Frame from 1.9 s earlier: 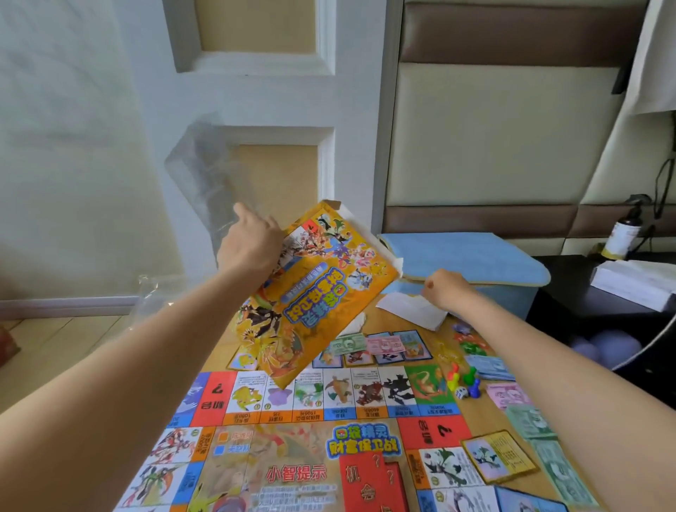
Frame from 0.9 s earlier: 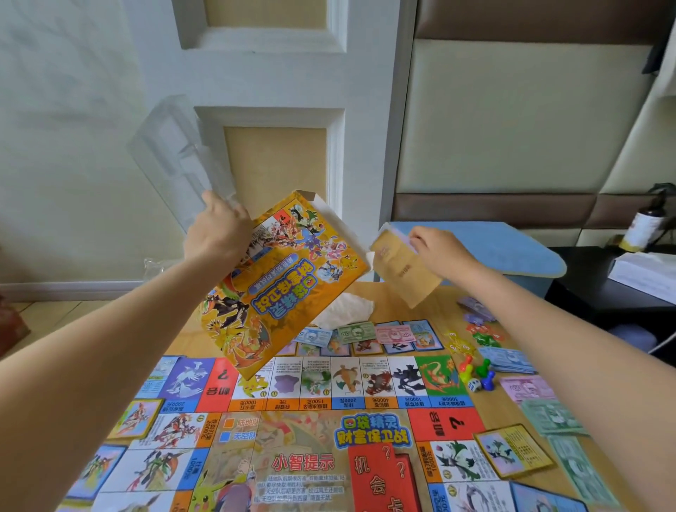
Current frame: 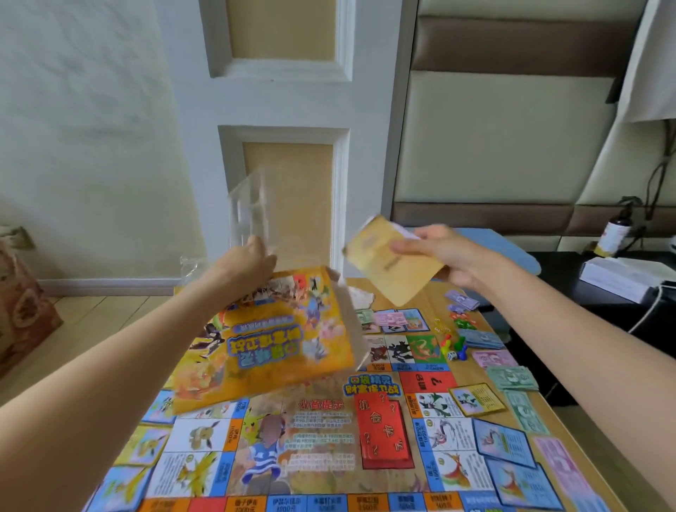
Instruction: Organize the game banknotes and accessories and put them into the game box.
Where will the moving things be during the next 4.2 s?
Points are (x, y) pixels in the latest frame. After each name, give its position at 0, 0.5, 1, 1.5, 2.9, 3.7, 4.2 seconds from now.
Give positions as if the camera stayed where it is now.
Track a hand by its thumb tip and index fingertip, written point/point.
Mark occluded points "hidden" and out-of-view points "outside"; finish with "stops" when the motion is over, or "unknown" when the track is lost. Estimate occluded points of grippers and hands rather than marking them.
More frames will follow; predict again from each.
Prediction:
orange game box: (269, 338) (293, 339) (285, 310) (284, 339) (290, 348) (289, 344) (288, 355)
clear plastic tray: (250, 213) (299, 204) (381, 168) (294, 157) (287, 213) (271, 202) (274, 231)
yellow and white paper leaflet: (391, 260) (308, 192) (414, 160) (342, 167) (319, 231) (272, 262) (288, 267)
left hand: (258, 252)/(253, 254) (320, 239)/(304, 228) (275, 258)/(273, 264) (263, 263)/(263, 255) (247, 263)/(244, 236) (236, 279)/(241, 238) (226, 255)/(257, 261)
right hand: (388, 238)/(389, 245) (321, 196)/(325, 190) (410, 161)/(417, 164) (339, 163)/(339, 146) (333, 232)/(347, 227) (285, 243)/(298, 193) (297, 257)/(285, 199)

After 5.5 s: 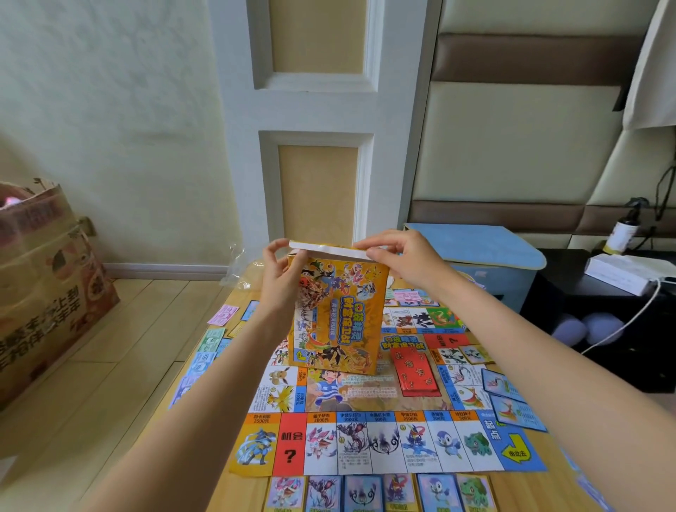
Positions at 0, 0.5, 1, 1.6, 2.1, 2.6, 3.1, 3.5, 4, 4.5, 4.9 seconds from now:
orange game box: (338, 311) (337, 312) (335, 312) (336, 313) (407, 194) (439, 227) (455, 242) (451, 237) stops
small white card: (408, 272) (408, 272) (408, 272) (408, 272) (408, 272) (408, 272) (408, 272) (408, 272) (404, 272) (407, 258) (371, 244)
crumpled white tissue: (374, 270) (374, 270) (374, 270) (374, 270) (374, 270) (374, 270) (374, 270) (374, 270) (374, 270) (374, 270) (372, 248)
left hand: (305, 248)/(295, 242) (311, 253)/(309, 250) (309, 256)/(310, 251) (311, 263)/(305, 261) (317, 223)/(322, 209) (359, 254)/(367, 252) (379, 247)/(385, 247) (369, 256)/(377, 257) (337, 265)/(356, 268) (343, 282)/(356, 285) (347, 267)/(359, 251)
right hand: (368, 248)/(354, 243) (366, 252)/(354, 248) (368, 252)/(355, 251) (366, 270)/(353, 256) (466, 191)/(467, 182) (470, 244)/(478, 244) (472, 240)/(475, 236) (460, 251)/(461, 253) (407, 267)/(402, 267) (411, 264)/(415, 252) (366, 252)/(365, 251)

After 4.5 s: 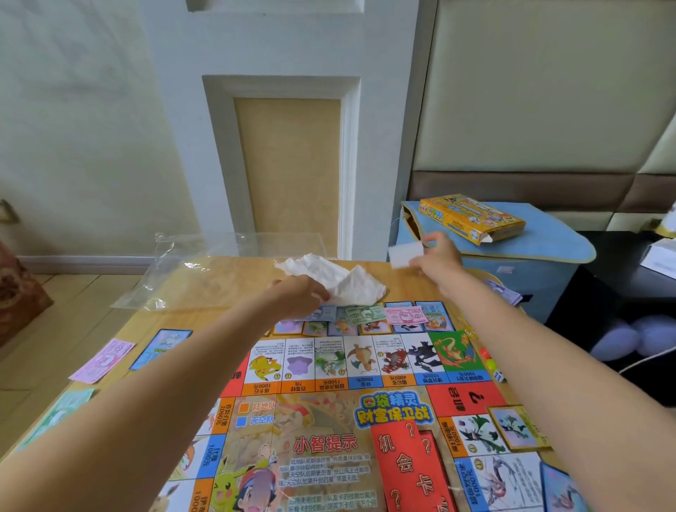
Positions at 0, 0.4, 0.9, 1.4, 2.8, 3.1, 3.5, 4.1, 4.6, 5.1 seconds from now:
small white card: (406, 254) (348, 236) (325, 199) hidden hidden hidden hidden hidden hidden hidden
crumpled white tissue: (338, 280) (344, 251) (318, 242) (348, 220) (359, 317) (369, 322) (343, 332) (306, 294) (332, 108) hidden
clear plastic bag: (211, 270) (211, 270) (211, 270) (171, 270) (219, 246) (227, 242) (227, 242) (221, 226) (333, 199) (603, 10)
left hand: (308, 294)/(330, 296) (310, 273)/(332, 247) (259, 296)/(258, 269) (244, 261)/(236, 260) (222, 234)/(217, 232) (224, 234)/(219, 231) (224, 234)/(220, 232) (210, 211)/(208, 207) (359, 208)/(365, 197) unknown
right hand: (411, 262)/(416, 243) (342, 248)/(341, 246) (329, 209)/(334, 203) (360, 186)/(357, 180) (313, 305)/(305, 296) (317, 303)/(319, 291) (286, 326)/(294, 310) (271, 233)/(282, 236) (349, 49)/(328, 76) unknown

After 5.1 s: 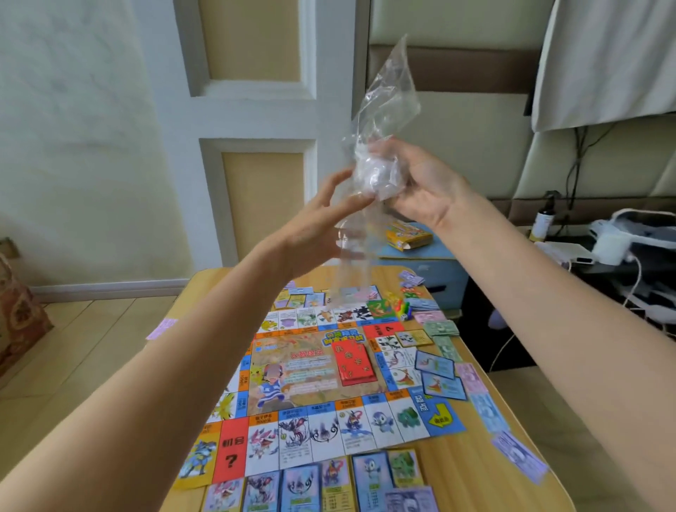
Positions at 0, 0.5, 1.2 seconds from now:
crumpled white tissue: (376, 172) (389, 217) outside
clear plastic bag: (372, 174) (356, 219) outside
left hand: (376, 203)/(365, 174) (340, 242)/(350, 232) outside
right hand: (367, 156)/(363, 152) (401, 197)/(402, 191) outside

